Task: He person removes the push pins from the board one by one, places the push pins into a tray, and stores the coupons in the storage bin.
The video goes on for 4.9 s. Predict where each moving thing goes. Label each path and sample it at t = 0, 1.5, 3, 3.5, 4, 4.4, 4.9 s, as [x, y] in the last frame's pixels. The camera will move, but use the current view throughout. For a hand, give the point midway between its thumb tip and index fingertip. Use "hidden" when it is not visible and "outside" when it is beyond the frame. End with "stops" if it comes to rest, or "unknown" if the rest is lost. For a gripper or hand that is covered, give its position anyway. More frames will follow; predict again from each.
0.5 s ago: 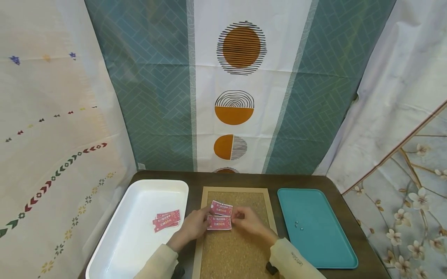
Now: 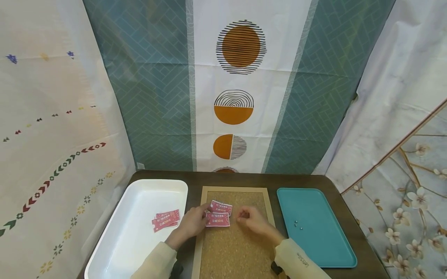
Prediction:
pink coupon: [217, 219] [210, 211] [202, 206] [199, 205] [197, 204] [194, 204] [190, 203]
small metal push pin: [237, 219] [250, 217] [261, 217] [265, 215] [270, 215] [274, 214] [277, 215]
left hand: [209, 215] [203, 208] [195, 204] [192, 203] [189, 202] [185, 201] [181, 201]
right hand: [236, 219] [248, 218] [259, 217] [264, 216] [269, 216] [273, 216] [276, 217]

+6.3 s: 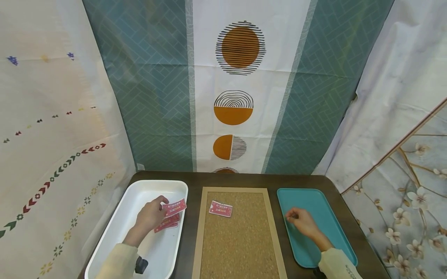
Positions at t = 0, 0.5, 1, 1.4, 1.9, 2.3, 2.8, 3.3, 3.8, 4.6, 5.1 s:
pink coupon: [175, 208] [170, 211] [167, 214] stops
left hand: [164, 208] [159, 210] [156, 212] [157, 214] [158, 212] [163, 208] [171, 204] [178, 201] [184, 200] [191, 198] [196, 199]
right hand: [285, 219] [289, 221] [290, 224] [291, 225] [289, 221] [285, 218] [274, 216] [263, 215] [258, 214] [251, 214] [247, 211]

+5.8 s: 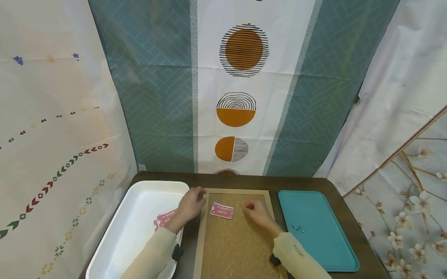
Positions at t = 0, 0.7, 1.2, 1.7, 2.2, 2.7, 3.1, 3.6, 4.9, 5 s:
left hand: [203, 197] [207, 199] [208, 200] [211, 201] [213, 206] stops
right hand: [243, 210] [235, 209] [231, 208] [227, 206] [223, 206] stops

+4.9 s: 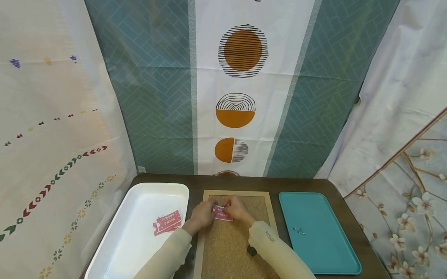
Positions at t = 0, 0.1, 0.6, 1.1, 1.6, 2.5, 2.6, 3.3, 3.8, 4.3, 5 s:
pink coupon: [221, 213] [221, 213] [222, 213] [222, 213] [222, 214] [222, 214] [222, 214] [221, 210] [221, 209] [216, 205] [212, 203]
small metal push pin: [223, 209] [224, 209] [224, 209] [224, 209] [223, 209] [225, 209] [227, 209] [232, 209] [233, 209] [238, 209] [246, 210]
left hand: [215, 209] [215, 209] [215, 209] [215, 210] [215, 210] [215, 210] [215, 209] [214, 205] [213, 204] [208, 201] [204, 200]
right hand: [221, 209] [221, 209] [221, 210] [221, 209] [221, 208] [223, 209] [225, 209] [230, 209] [232, 210] [237, 210] [245, 210]

